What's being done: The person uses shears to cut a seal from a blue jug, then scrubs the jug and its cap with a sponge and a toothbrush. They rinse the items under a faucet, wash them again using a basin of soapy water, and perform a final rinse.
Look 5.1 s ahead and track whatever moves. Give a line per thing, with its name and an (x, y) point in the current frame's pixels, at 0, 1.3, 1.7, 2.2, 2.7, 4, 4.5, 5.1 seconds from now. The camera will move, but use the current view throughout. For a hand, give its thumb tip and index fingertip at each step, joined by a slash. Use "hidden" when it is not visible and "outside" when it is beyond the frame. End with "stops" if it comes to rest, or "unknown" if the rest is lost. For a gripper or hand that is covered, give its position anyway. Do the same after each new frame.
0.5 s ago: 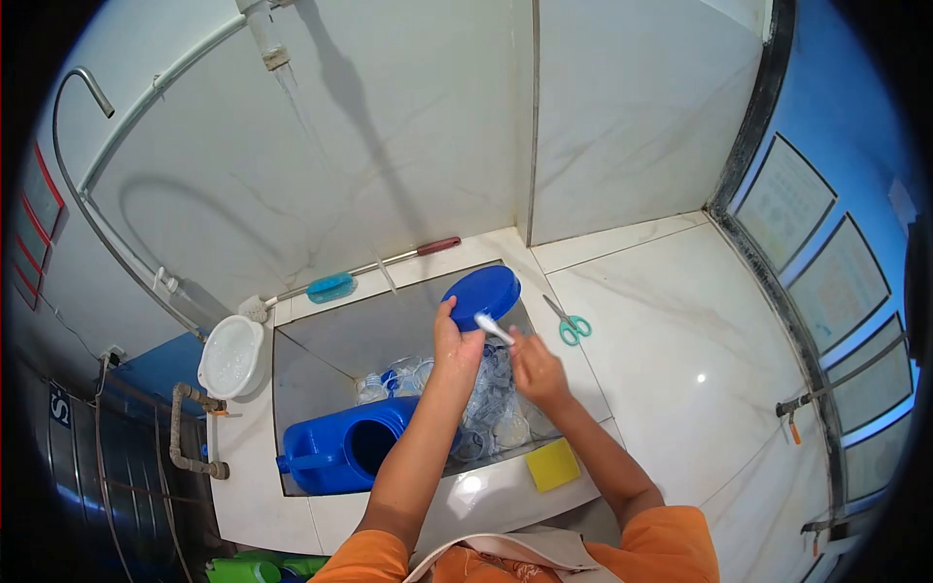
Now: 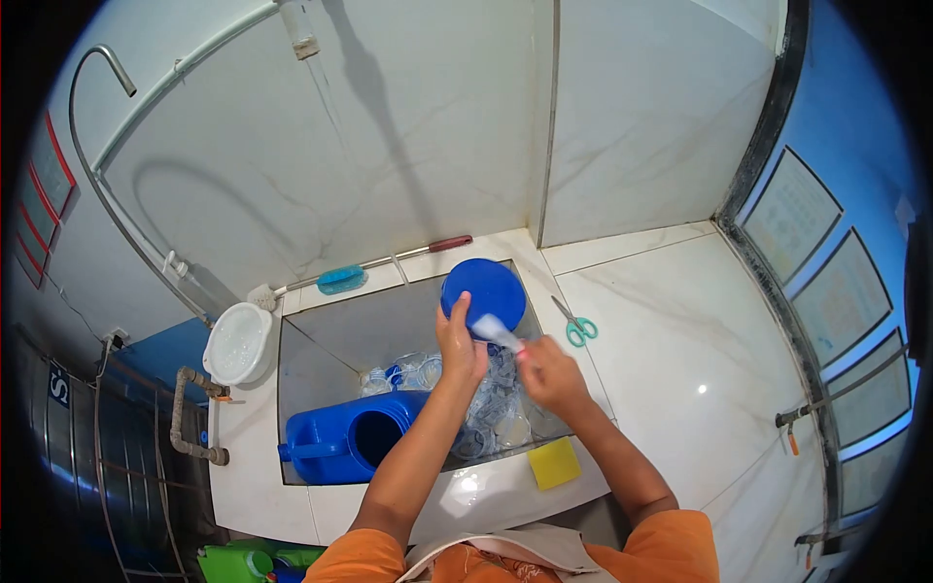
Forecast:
round blue jug cap: (484, 296) (464, 311) (462, 332) (349, 353) (415, 345) (416, 283) (424, 305) (475, 361)
pink and white toothbrush: (515, 345) (499, 354) (542, 320) (553, 272) stops
large blue plastic jug: (360, 439) (360, 439) (360, 439) (360, 439) (360, 439) (360, 439) (364, 439) (409, 405)
left hand: (466, 289)/(462, 282) (460, 291)/(475, 276) (448, 316)/(470, 291) (314, 340)/(336, 329) (403, 321)/(402, 311) (374, 311)/(367, 299) (335, 452)/(331, 434) (400, 400)/(386, 391)
right hand: (517, 359)/(521, 339) (513, 368)/(511, 359) (540, 324)/(543, 329) (530, 275)/(528, 265) (418, 297)/(421, 302) (422, 317)/(414, 310) (425, 304)/(426, 291) (499, 324)/(503, 323)

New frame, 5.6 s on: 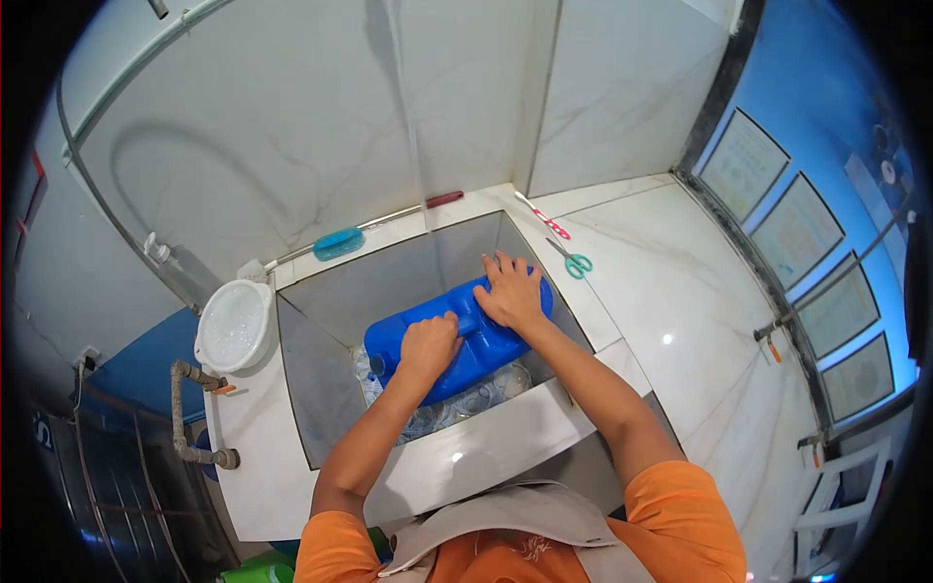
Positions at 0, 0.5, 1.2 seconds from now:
round blue jug cap: (522, 293) (519, 272) (793, 139)
large blue plastic jug: (458, 344) (466, 334) (724, 210)
left hand: (460, 337)/(447, 327) (455, 310)/(439, 301) (764, 150)/(740, 128)
right hand: (477, 288)/(490, 254) (513, 211)/(528, 173) (662, 306)/(714, 270)

